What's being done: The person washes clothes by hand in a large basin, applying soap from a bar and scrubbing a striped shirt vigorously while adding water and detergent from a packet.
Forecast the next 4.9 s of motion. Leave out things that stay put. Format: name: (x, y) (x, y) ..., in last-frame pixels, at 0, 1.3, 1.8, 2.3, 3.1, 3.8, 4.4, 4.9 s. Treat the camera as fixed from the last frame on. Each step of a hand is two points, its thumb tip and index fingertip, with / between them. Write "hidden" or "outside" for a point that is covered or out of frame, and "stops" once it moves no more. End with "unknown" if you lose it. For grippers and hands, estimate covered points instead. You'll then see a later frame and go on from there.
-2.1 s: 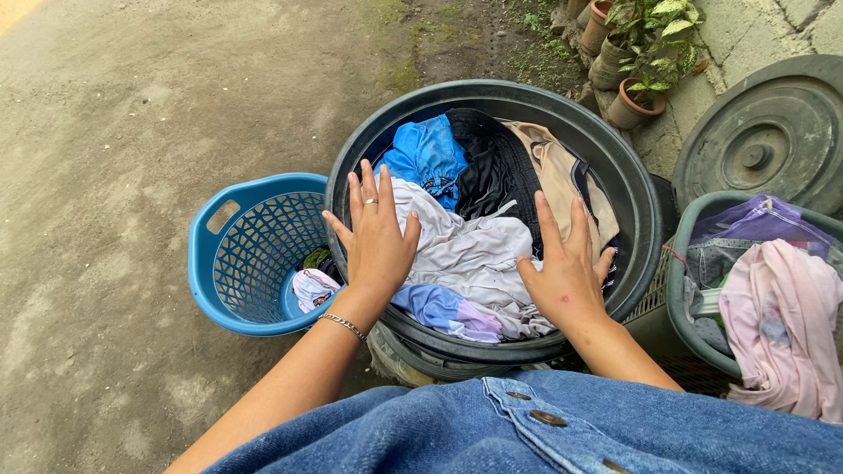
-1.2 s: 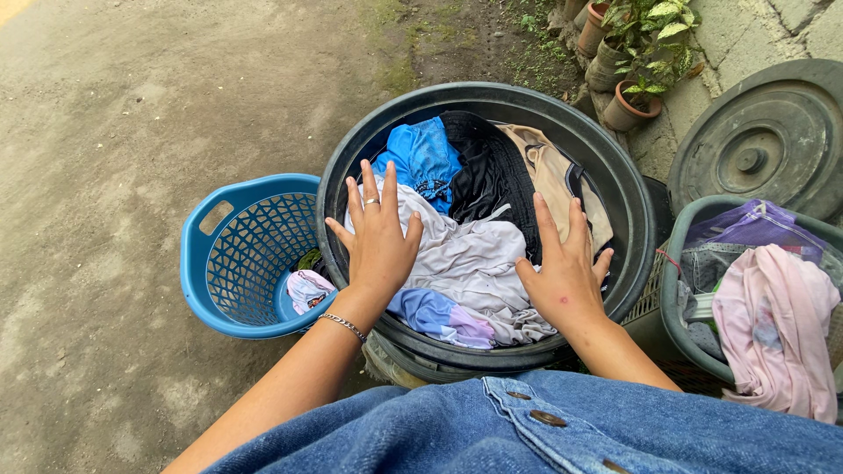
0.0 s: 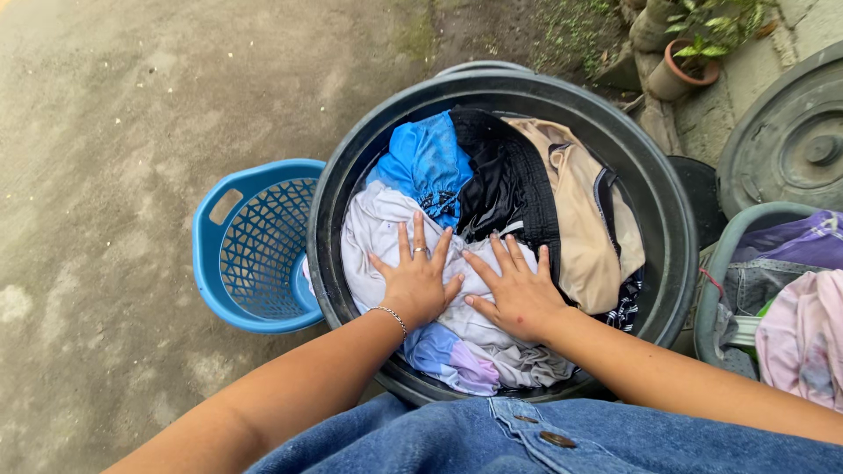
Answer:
white garment: (441, 276) (439, 280) (435, 291) (479, 339) (437, 282) (469, 290) (499, 353) (499, 353)
blue and lilac tie-dye garment: (448, 358) (421, 343) (437, 368) (414, 313) (424, 302) (431, 309) (441, 360) (441, 360)
beige garment: (582, 217) (582, 217) (582, 217) (582, 217) (582, 217) (580, 205) (463, 260) (457, 252)
left hand: (460, 279)/(449, 230) (489, 345)/(464, 309) (459, 297)/(444, 301) (423, 196)/(400, 205) (430, 273)/(403, 254) (444, 259)/(426, 210) (338, 211)/(343, 226) (455, 277)/(426, 220)
right hand: (469, 302)/(466, 253) (486, 285)/(479, 256) (448, 364)/(457, 297) (461, 257)/(469, 224) (433, 286)/(430, 254) (520, 235)/(545, 215) (505, 253)/(524, 204) (481, 273)/(488, 230)

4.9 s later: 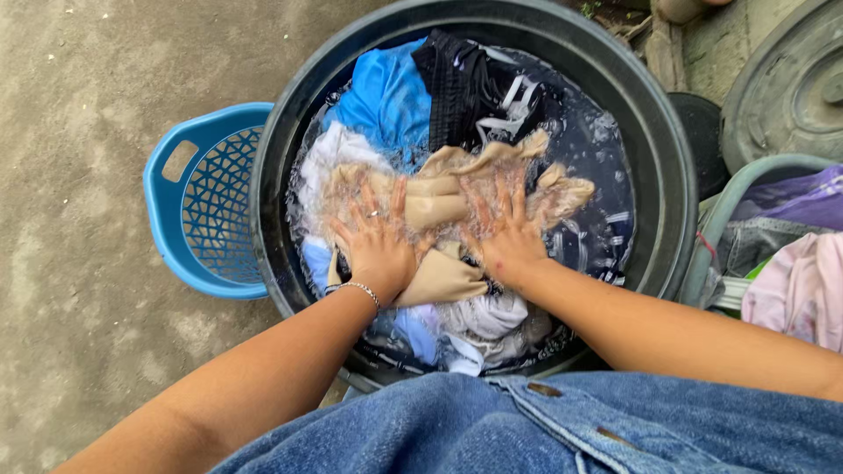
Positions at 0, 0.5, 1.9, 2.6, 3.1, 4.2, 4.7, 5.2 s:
pink garment: (800, 290) (800, 290) (711, 314) (714, 337) stops
white scrub brush: hidden hidden outside (827, 345) outside (495, 267) (485, 262) (485, 262)
green Wings detergent packet: hidden hidden hidden (747, 277) (735, 290) (735, 290) (738, 267) outside
left hand: (435, 237)/(400, 176) (435, 229)/(401, 171) (759, 312)/(801, 256) (725, 287)/(744, 241) (811, 193)/(763, 191) (496, 301)/(455, 264) (677, 267)/(652, 214) (646, 250)/(634, 204)
right hand: (463, 231)/(470, 183) (484, 230)/(490, 190) (724, 317)/(729, 274) (786, 348)/(819, 338) outside (559, 252)/(566, 213) (716, 291)/(759, 295) outside

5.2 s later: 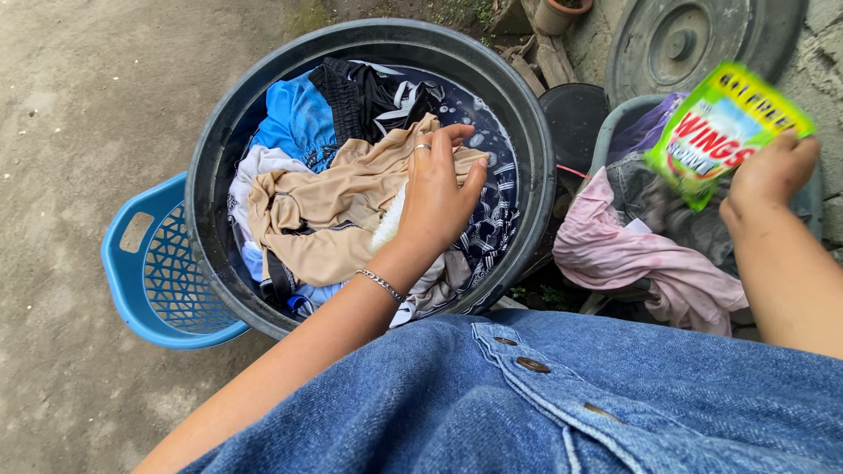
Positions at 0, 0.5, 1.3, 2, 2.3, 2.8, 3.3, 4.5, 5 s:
green Wings detergent packet: (722, 136) (443, 98) (257, 175) (276, 169) stops
gray dotted garment: (685, 217) (685, 217) (685, 217) (685, 217) (685, 217) (685, 217) (685, 217) (673, 181) (656, 174)
left hand: (483, 162)/(466, 131) (436, 158)/(427, 152) (254, 193)/(179, 186) (490, 171)/(483, 109) (612, 209)/(630, 158) (613, 216)/(634, 170) (603, 196)/(621, 153) (607, 198)/(625, 158) (601, 206)/(620, 163)
right hand: (790, 135)/(779, 130) (505, 54)/(476, 60) (319, 174)/(319, 181) (500, 160)/(483, 158) (662, 195)/(645, 188) (691, 234)/(696, 223) (598, 252)/(614, 232) (623, 218)/(628, 199) (587, 238)/(621, 211)

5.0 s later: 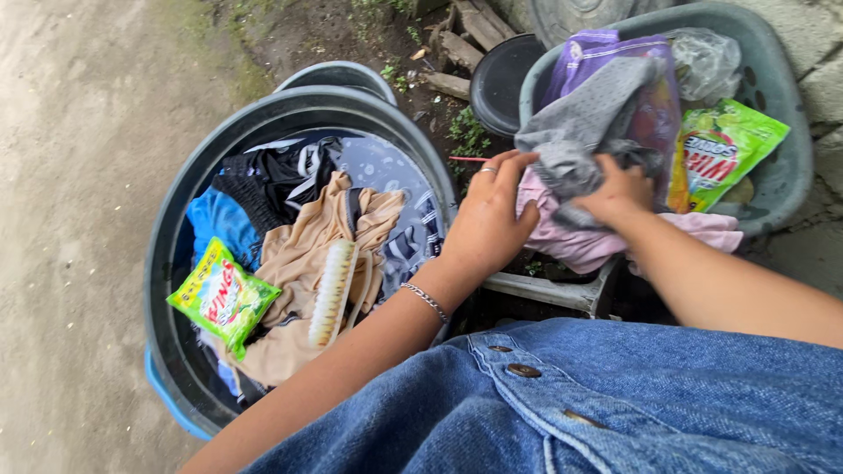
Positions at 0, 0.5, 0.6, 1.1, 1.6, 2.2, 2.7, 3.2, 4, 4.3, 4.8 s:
gray dotted garment: (586, 138) (750, 105) (762, 96) (701, 114) (759, 47) (675, 129) stops
small crumpled gray-brown cloth: (577, 163) (577, 163) (577, 163) (577, 163) (577, 163) (632, 179) (624, 173) (617, 168) (583, 186) stops
white ridged soap bar: hidden hidden hidden hidden hidden hidden (617, 185) (610, 163) (598, 127) (296, 251) (313, 272)
left hand: (530, 207)/(530, 154) (519, 218)/(518, 168) (519, 218)/(518, 169) (518, 217)/(520, 167) (501, 219)/(497, 170) (551, 206)/(578, 155) (538, 206)/(559, 156) (486, 200)/(490, 150) (278, 278)/(259, 251) (216, 301)/(212, 285) (231, 337)/(236, 322)
right hand: (573, 205)/(603, 160) (736, 144)/(797, 103) (732, 140)/(802, 95) (656, 188)/(712, 127) (710, 124)/(791, 72) (631, 200)/(623, 167) unknown

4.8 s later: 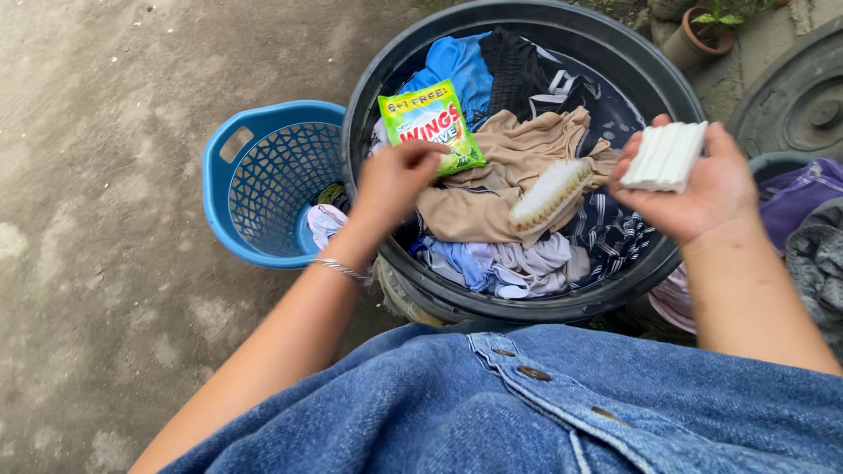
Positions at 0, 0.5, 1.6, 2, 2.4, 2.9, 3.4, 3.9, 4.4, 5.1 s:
beige garment: (507, 171) (507, 171) (507, 171) (507, 171) (507, 171) (514, 169) (503, 160) (504, 135) stops
white ridged soap bar: (664, 157) (578, 218) (470, 138) (531, 121) (613, 168) (622, 188) (630, 206) (807, 40) (640, 123) (537, 206)
navy striped shirt: (613, 234) (613, 234) (613, 234) (613, 234) (613, 234) (613, 234) (591, 217) (663, 104) (511, 198) (515, 250)
left hand: (434, 160)/(437, 152) (524, 204)/(514, 201) (100, 367)/(63, 370) (152, 329)/(116, 337) (430, 194)/(417, 149) (490, 214)/(475, 201) (477, 207)/(463, 192) (591, 156)/(583, 132) (466, 153)/(453, 149) (500, 238)/(490, 228)
right hand: (712, 130)/(658, 121) (603, 180)/(558, 188) (493, 83)/(466, 102) (536, 82)/(540, 85) (589, 173)/(622, 146) (576, 247)/(592, 214) (600, 188)/(595, 188) outside (609, 120)/(612, 98) (551, 176)/(544, 199)

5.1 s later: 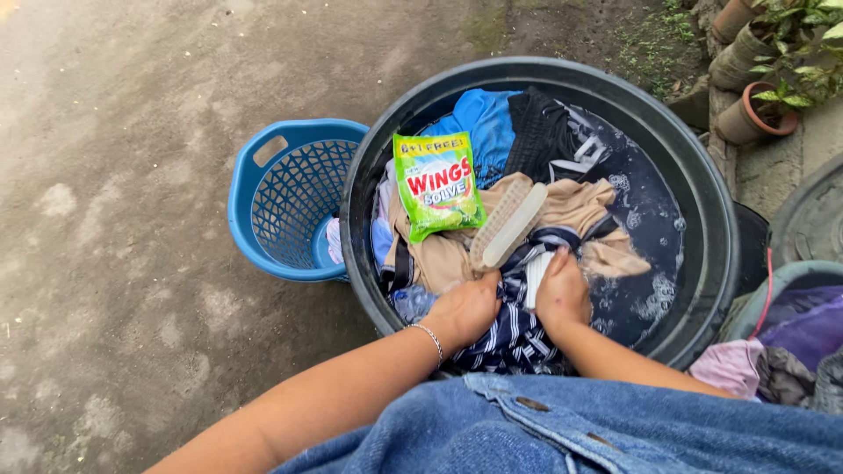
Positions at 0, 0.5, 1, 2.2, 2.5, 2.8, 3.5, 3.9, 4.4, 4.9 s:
green Wings detergent packet: (437, 183) (437, 183) (433, 184) (481, 94) (463, 102) (448, 120) stops
white ridged soap bar: (539, 279) (540, 277) (528, 265) (529, 281) (565, 290) (583, 299) hidden hidden hidden hidden
navy striped shirt: (511, 316) (510, 313) (495, 333) stops
left hand: (497, 300)/(490, 287) (493, 304)/(497, 283) (412, 191)/(392, 195) (446, 84)/(450, 86) (432, 100)/(414, 82) (398, 120)/(390, 21) (414, 273)/(458, 153) (595, 319)/(678, 266) (764, 413)/(792, 409) (718, 327)/(748, 306)
right hand: (562, 246)/(553, 265) (566, 243)/(556, 264) (561, 253)/(539, 261) (500, 299)/(543, 284) (532, 301)/(570, 297) (555, 314)/(592, 306) (442, 237)/(437, 234) (682, 334)/(677, 321) outside outside

